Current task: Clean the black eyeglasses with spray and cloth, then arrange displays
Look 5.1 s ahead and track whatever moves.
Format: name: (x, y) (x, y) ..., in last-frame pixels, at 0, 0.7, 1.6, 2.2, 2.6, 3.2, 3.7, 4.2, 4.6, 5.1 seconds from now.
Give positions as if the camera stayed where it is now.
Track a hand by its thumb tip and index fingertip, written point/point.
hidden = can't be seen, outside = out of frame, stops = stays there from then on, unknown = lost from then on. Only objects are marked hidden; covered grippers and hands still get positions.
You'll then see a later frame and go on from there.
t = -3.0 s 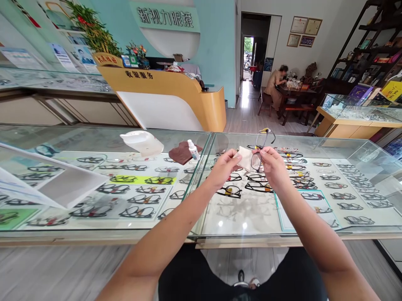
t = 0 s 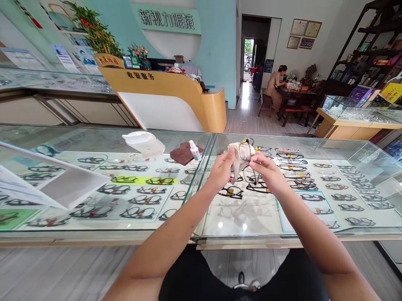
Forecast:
black eyeglasses: (247, 162) (244, 168) (241, 169) (258, 155) (256, 158) (259, 93) stops
beige cleaning cloth: (239, 156) (237, 164) (235, 169) (222, 150) (233, 161) (209, 115) (219, 113) (221, 112) stops
left hand: (235, 148)/(236, 163) (251, 163)/(240, 158) (244, 152)/(235, 162) (234, 147)/(228, 142) (254, 165)/(243, 139) (251, 113)/(212, 58) (254, 108)/(222, 81) (250, 113)/(227, 77) (252, 104)/(234, 73) (252, 104)/(236, 72)
right hand: (249, 162)/(251, 166) (243, 169)/(241, 170) (241, 171)/(236, 172) (260, 156)/(260, 159) (258, 156)/(262, 164) (282, 113)/(300, 84) (278, 109)/(286, 92) (283, 106)/(297, 92) (282, 107)/(291, 93) (281, 109)/(288, 95)

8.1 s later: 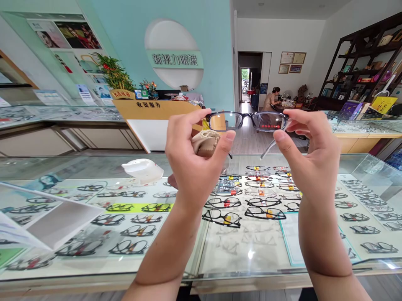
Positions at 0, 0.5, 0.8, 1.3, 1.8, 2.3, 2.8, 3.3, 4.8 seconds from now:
black eyeglasses: (247, 120) (248, 123) (249, 123) (243, 117) (238, 120) (242, 123) (244, 125) (243, 125) (246, 128)
right hand: (276, 131)/(279, 114) (276, 133)/(276, 118) (275, 134)/(273, 118) (272, 133)/(278, 102) (269, 134)/(275, 103) (289, 124)/(272, 110) (289, 124)/(275, 111) (288, 125)/(274, 111) (286, 124)/(272, 121)

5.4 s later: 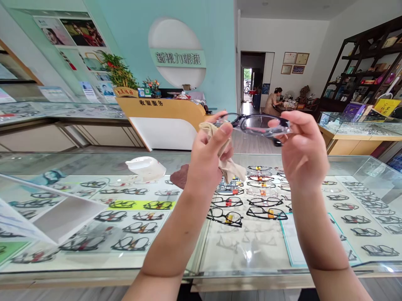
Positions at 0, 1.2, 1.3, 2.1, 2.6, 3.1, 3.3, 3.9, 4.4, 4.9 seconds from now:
black eyeglasses: (251, 125) (236, 151) (231, 152) (225, 164) (227, 169) (229, 177) (229, 177) (229, 177) (229, 177) hidden
beige cleaning cloth: (224, 154) (193, 189) (198, 185) (209, 179) (221, 183) (222, 205) (227, 208) (241, 220) (279, 292) (244, 251)
left hand: (236, 121)/(228, 116) (197, 162)/(201, 167) (199, 168)/(201, 167) (203, 166)/(214, 159) (207, 171)/(219, 163) (204, 190)/(219, 178) (206, 194)/(220, 181) (202, 203)/(229, 194) (247, 269)/(244, 226) (239, 201)/(230, 221)
right hand: (280, 136)/(271, 109) (235, 159)/(240, 157) (235, 160)/(237, 161) (221, 161)/(224, 167) (230, 179)/(237, 183) (234, 233)/(232, 230) (237, 237)/(236, 235) (279, 201)/(281, 205) (243, 223)/(255, 222) (257, 268)/(259, 249)

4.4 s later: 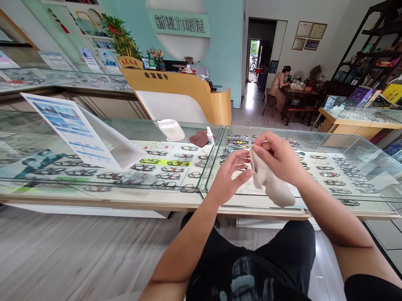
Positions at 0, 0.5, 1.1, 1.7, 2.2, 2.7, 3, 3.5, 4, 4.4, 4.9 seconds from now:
beige cleaning cloth: (269, 179) (250, 164) (256, 129) (255, 125) (252, 127) (249, 126) (244, 133) (246, 134) (247, 132) (251, 130) (253, 128)
left hand: (252, 168)/(250, 157) (250, 132)/(244, 144) (224, 99)/(219, 116) (219, 95)/(214, 115) (217, 95)/(211, 116) (207, 98)/(207, 115) (213, 106)/(209, 123) (207, 100)/(206, 116) (206, 97)/(205, 113) (212, 96)/(209, 114) (218, 98)/(212, 117)
right hand: (251, 146)/(258, 149) (257, 173)/(259, 174) (287, 111)/(290, 123) (286, 99)/(292, 115) (279, 105)/(287, 117) (276, 110)/(285, 119) (268, 126)/(276, 135) (270, 115)/(279, 128) (271, 116)/(280, 126) (281, 112)/(290, 119) (287, 112)/(293, 119)

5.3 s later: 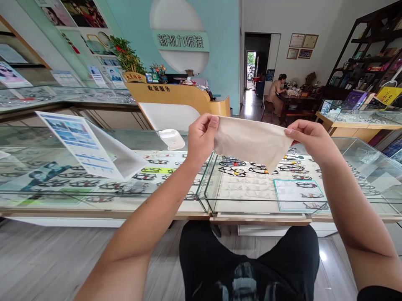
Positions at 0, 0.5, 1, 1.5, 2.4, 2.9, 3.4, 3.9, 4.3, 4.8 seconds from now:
beige cleaning cloth: (251, 142) (254, 149) (261, 151) (249, 167) (258, 175) (256, 179) (254, 182) (257, 183) stops
left hand: (220, 113)/(218, 127) (228, 116)/(221, 133) (229, 118)/(225, 131) (267, 142)/(252, 153) (248, 169)/(239, 173) (251, 170)/(239, 173) (249, 172)/(233, 176) (249, 171)/(229, 176) (249, 170)/(236, 176) (246, 169)/(239, 172)
right hand: (280, 129)/(287, 135) (287, 144)/(289, 150) (293, 139)/(298, 145) (265, 157)/(267, 149) (279, 155)/(280, 158) (275, 160)/(280, 163) (273, 167)/(279, 172) (276, 167)/(278, 171) (278, 168)/(282, 171) (278, 168)/(282, 171)

